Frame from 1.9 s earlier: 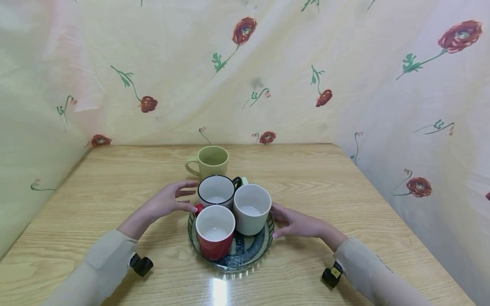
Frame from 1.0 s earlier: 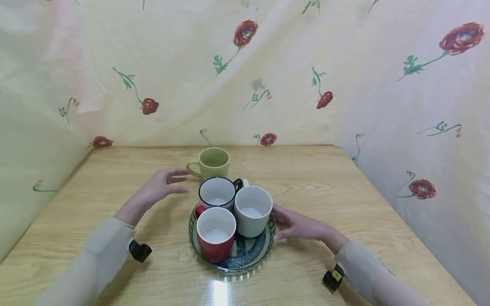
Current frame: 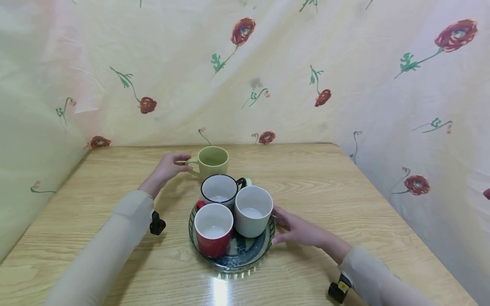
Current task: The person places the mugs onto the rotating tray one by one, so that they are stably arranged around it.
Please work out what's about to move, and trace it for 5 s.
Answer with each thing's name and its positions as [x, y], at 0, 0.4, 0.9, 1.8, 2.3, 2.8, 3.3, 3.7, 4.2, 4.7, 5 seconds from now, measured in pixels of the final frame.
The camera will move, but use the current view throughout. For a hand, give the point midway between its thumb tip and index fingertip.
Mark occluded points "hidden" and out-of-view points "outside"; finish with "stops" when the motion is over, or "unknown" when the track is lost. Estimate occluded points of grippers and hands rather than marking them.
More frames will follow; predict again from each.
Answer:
olive green mug: [213, 162] [213, 162] [212, 163] [212, 163] [212, 163] [211, 164] [210, 164] [209, 165] [199, 167] [188, 172] [185, 177]
red mug with white interior: [214, 229] [211, 227] [210, 225] [210, 226] [210, 226] [209, 223] [209, 218] stops
white mug with black rim: [219, 193] [222, 192] [224, 192] [224, 192] [224, 192] [227, 191] [232, 190] stops
pale mint ribbed mug: [253, 211] [253, 213] [253, 215] [253, 215] [253, 215] [253, 217] [253, 220] stops
left hand: [199, 162] [200, 161] [202, 162] [202, 164] [202, 163] [201, 166] [201, 167] [198, 168] [184, 167] [173, 174] [168, 179]
right hand: [276, 221] [277, 226] [278, 227] [271, 208] [268, 209] [270, 213] [271, 220] [273, 221] stops

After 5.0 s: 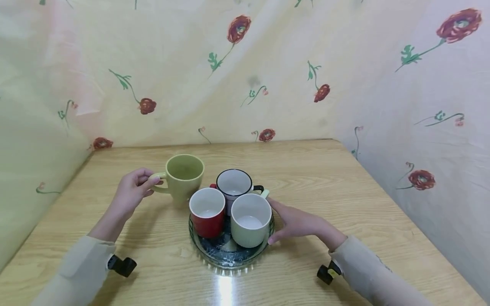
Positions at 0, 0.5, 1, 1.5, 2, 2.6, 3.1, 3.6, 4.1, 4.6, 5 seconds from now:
olive green mug: [184, 177] [177, 183] [170, 191] [165, 201] [166, 212] [171, 216] [184, 217] [194, 214] [193, 214] [200, 214] [202, 214]
red mug with white interior: [207, 212] [207, 212] [207, 212] [207, 212] [208, 212] [209, 211] [214, 200] [219, 191] stops
white mug with black rim: [234, 187] [234, 187] [234, 187] [234, 187] [235, 188] [237, 189] [247, 190] [252, 193] stops
pale mint ribbed mug: [250, 219] [250, 219] [250, 219] [250, 219] [251, 222] [250, 223] [244, 228] [237, 231] [240, 232] [244, 233] [245, 234]
left hand: [168, 178] [158, 185] [147, 194] [142, 205] [140, 214] [144, 217] [160, 214] [171, 213] [171, 214] [178, 212] [181, 210]

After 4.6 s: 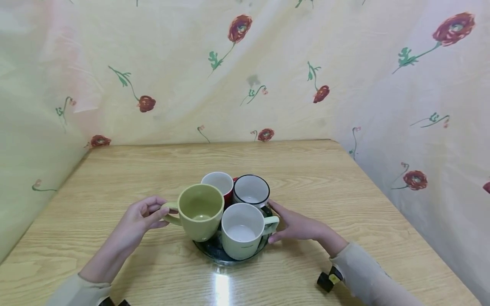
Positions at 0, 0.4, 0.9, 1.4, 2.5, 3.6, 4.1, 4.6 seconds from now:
olive green mug: [200, 212] [202, 211] [202, 212] [201, 213] [206, 218] stops
pale mint ribbed mug: [243, 230] [244, 231] [244, 231] [244, 231] [248, 230] [247, 229] [251, 224] [250, 221]
left hand: [179, 209] [182, 207] [183, 209] [184, 207] [199, 200] [208, 180] [208, 180] [204, 179]

